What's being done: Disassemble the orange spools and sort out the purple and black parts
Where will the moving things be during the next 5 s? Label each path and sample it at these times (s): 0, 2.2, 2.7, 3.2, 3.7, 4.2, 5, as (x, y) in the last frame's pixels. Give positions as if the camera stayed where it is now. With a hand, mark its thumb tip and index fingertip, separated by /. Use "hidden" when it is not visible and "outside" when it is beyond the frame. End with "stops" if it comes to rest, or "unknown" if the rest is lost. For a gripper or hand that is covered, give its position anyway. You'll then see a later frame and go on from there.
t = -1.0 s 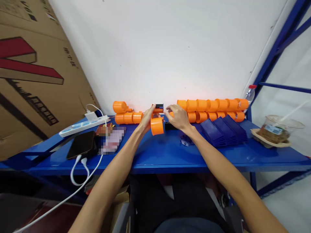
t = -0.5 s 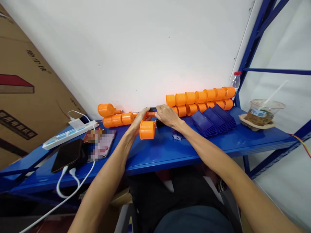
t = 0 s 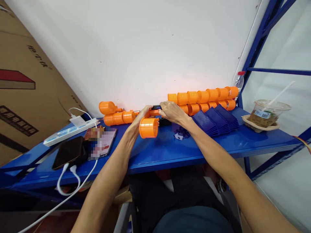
orange spool: (149, 127) hidden (150, 120) (154, 123) (158, 126) (148, 115) (147, 115)
black plastic sleeve: (157, 107) hidden (150, 103) (156, 104) (162, 106) (175, 107) (173, 119)
small purple clip: hidden (172, 124) (175, 130) hidden hidden hidden hidden
right hand: (159, 109)/(161, 109) (174, 126)/(174, 125) (178, 130)/(178, 129) (166, 105)/(165, 106) (163, 107)/(166, 108) (177, 104)/(176, 102) (177, 119)/(172, 118)

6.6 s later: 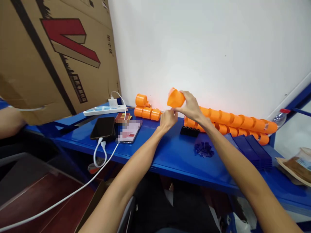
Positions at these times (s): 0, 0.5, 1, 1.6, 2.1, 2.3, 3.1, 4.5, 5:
orange spool: (175, 98) (152, 97) (151, 99) (149, 101) stops
orange spool: (202, 113) (202, 113) (202, 113) (202, 113) (202, 113) (202, 113) (188, 108) (165, 119) (176, 128)
black plastic sleeve: hidden hidden hidden hidden hidden hidden hidden (172, 104) (184, 112)
small purple clip: hidden hidden hidden hidden hidden hidden hidden (210, 113) (217, 152)
left hand: (177, 109)/(176, 113) (184, 120)/(182, 121) (187, 121)/(186, 118) (185, 122)/(185, 120) (178, 115)/(177, 118) (173, 114)/(174, 109) (174, 102)/(177, 109) (172, 100)/(175, 105) (181, 109)/(182, 113)
right hand: (172, 109)/(176, 93) (152, 101)/(154, 97) unknown

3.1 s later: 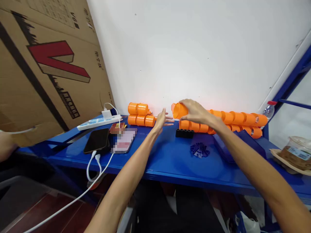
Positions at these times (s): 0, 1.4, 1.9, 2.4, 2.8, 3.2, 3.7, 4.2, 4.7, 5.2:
orange spool: (179, 111) (158, 124) (170, 132) (172, 135) (173, 135) (174, 136) (170, 127) (164, 121) stops
black plastic sleeve: hidden (164, 108) (176, 114) (179, 117) (180, 117) (180, 117) (200, 122) (200, 126) (196, 137) (195, 137)
small purple clip: hidden (200, 113) (211, 150) hidden hidden hidden hidden hidden hidden hidden
left hand: (165, 106)/(169, 112) (163, 104)/(166, 109) (173, 112)/(174, 116) (177, 114)/(176, 120) (179, 113)/(179, 118) (179, 113)/(177, 120) (167, 106)/(171, 111) (156, 104)/(161, 108) stops
right hand: (181, 117)/(177, 104) (200, 112)/(200, 117) (209, 148)/(213, 153) (208, 156)/(210, 152) (200, 138)/(199, 137) (180, 118)/(182, 119) (204, 121)/(203, 117) (202, 124)/(200, 123) (198, 137)/(197, 136) (196, 141)/(200, 141)

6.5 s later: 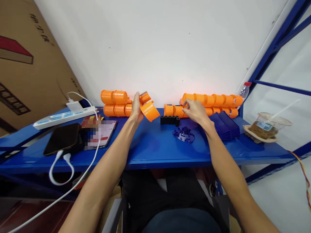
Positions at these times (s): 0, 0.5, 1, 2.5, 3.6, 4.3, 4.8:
orange spool: (150, 110) (153, 112) (133, 90) (137, 99) (153, 109) (130, 93) (139, 105)

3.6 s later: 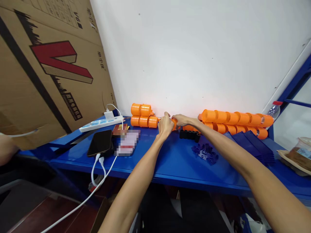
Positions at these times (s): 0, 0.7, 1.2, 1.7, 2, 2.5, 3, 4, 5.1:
orange spool: (173, 124) (156, 109) (162, 119) (159, 122) (163, 124) stops
orange spool: (188, 127) (188, 127) (188, 127) (188, 127) (188, 127) (188, 125) (189, 110) (181, 141) hidden
black plastic sleeve: hidden hidden hidden hidden hidden hidden (194, 97) (187, 119) hidden
small purple clip: hidden hidden hidden hidden hidden hidden hidden (189, 122) (195, 138)
left hand: (169, 121)/(169, 117) (172, 128)/(172, 128) (177, 135)/(178, 133) (176, 133)/(178, 132) (175, 133)/(176, 132) (170, 124)/(172, 123) (175, 112)/(176, 116) (186, 116)/(185, 122) unknown
right hand: (177, 129)/(172, 123) (152, 110)/(158, 105) (162, 122)/(164, 116) (159, 128)/(161, 119) (163, 121)/(165, 114) (190, 130)/(186, 124) (186, 118)/(185, 105) (187, 122)/(188, 121) (196, 135)/(198, 134)

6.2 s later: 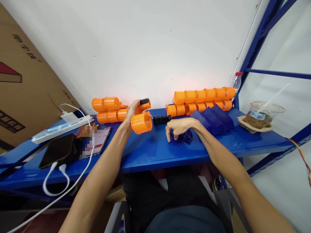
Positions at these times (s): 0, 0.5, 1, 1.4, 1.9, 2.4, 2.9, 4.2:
orange spool: (141, 122) (149, 128) (145, 122) (143, 117) (143, 117) (144, 117) (144, 117) (145, 101)
black plastic sleeve: (144, 101) (156, 107) (168, 99) (164, 119) (166, 120) (166, 120) (166, 120) hidden
left hand: (140, 99)/(146, 104) (153, 103)/(154, 110) unknown
right hand: (177, 138)/(170, 143) (160, 108)/(161, 108) (169, 99)/(171, 100) (166, 120)/(165, 120) (168, 120)/(167, 120) (168, 120)/(167, 119) (168, 119)/(168, 119) (147, 110)/(147, 98)

